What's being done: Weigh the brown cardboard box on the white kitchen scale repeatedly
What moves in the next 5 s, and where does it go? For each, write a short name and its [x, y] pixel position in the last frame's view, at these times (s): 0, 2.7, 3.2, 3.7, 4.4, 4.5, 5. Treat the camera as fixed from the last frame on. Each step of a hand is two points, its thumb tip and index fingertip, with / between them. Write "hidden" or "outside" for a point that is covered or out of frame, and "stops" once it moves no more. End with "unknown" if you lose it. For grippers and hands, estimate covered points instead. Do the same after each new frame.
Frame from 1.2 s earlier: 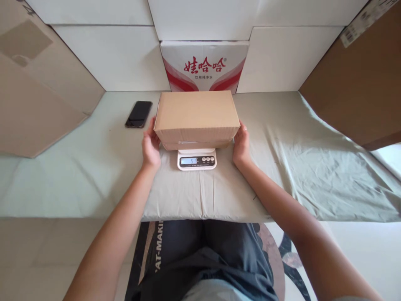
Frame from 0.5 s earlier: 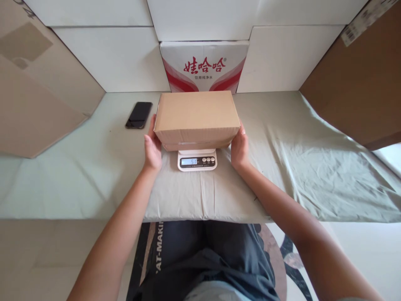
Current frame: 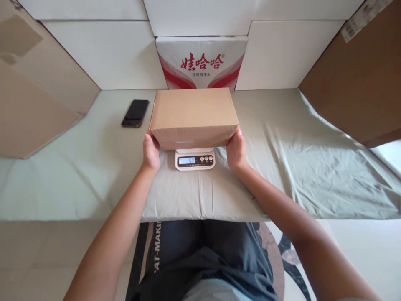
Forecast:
brown cardboard box: [194, 118] [194, 99] [192, 92] [189, 82] [191, 119] stops
right hand: [238, 127]/[227, 111] [229, 99]/[221, 96] unknown

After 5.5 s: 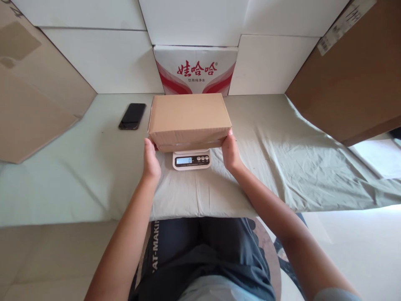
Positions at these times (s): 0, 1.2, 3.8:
left hand: [142, 136]/[161, 130] [133, 137]/[150, 134] [133, 134]/[143, 128]
right hand: [230, 127]/[215, 115] [238, 123]/[232, 115] [238, 124]/[231, 116]

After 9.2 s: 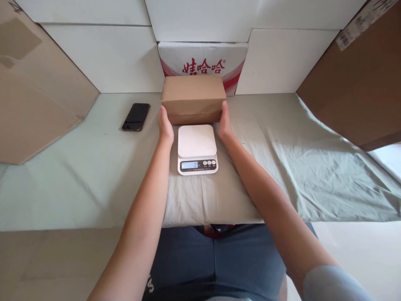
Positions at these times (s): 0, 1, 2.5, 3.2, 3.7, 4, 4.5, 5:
brown cardboard box: [194, 100] [196, 121] stops
left hand: [159, 104]/[168, 100] [154, 144]/[164, 129] [145, 144]/[156, 126] [130, 141]/[153, 124] [132, 143]/[153, 125] [132, 142]/[154, 127] [131, 142]/[154, 124] [135, 143]/[159, 126]
right hand: [226, 99]/[217, 95] [229, 138]/[227, 116] [240, 135]/[238, 118] [243, 128]/[239, 118] [242, 128]/[237, 119] [242, 127]/[237, 119] stops

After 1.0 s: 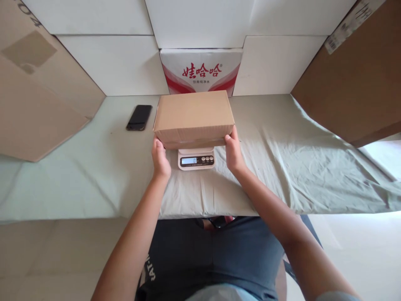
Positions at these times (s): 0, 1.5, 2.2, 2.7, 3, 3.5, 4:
left hand: [156, 140]/[165, 127] [148, 140]/[157, 125] [134, 139]/[155, 124] [136, 141]/[155, 125] [136, 139]/[156, 126] [135, 140]/[156, 124] [139, 140]/[160, 125]
right hand: [224, 135]/[223, 115] [234, 132]/[233, 117] [238, 126]/[235, 117] [237, 126]/[233, 118] [237, 125]/[233, 118] stops

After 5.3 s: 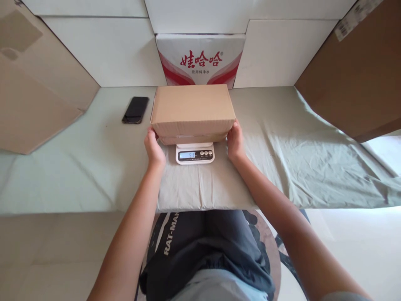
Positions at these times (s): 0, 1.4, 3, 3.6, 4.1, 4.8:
brown cardboard box: [193, 115] [193, 115] [193, 96] stops
left hand: [146, 126]/[161, 129] [148, 129]/[163, 120] [149, 95]/[173, 96] [148, 97]/[165, 96] [152, 100]/[172, 99] [141, 116]/[165, 105]

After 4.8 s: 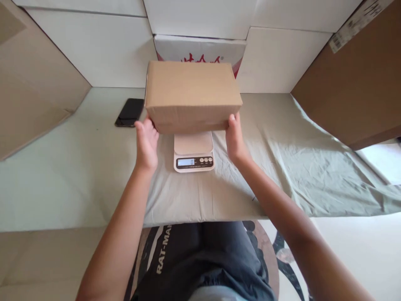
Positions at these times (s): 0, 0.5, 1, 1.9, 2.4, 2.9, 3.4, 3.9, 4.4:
brown cardboard box: [193, 97] [196, 118] stops
left hand: [137, 121]/[163, 109] [144, 147]/[166, 132] [144, 147]/[165, 131] [140, 145]/[159, 127] [119, 132]/[147, 121] [135, 119]/[156, 113] [129, 118]/[155, 111] stops
right hand: [231, 114]/[224, 98] [229, 141]/[226, 120] [228, 141]/[225, 119] [234, 139]/[231, 118] [246, 132]/[241, 120] [248, 129]/[238, 121] [246, 129]/[236, 120] stops

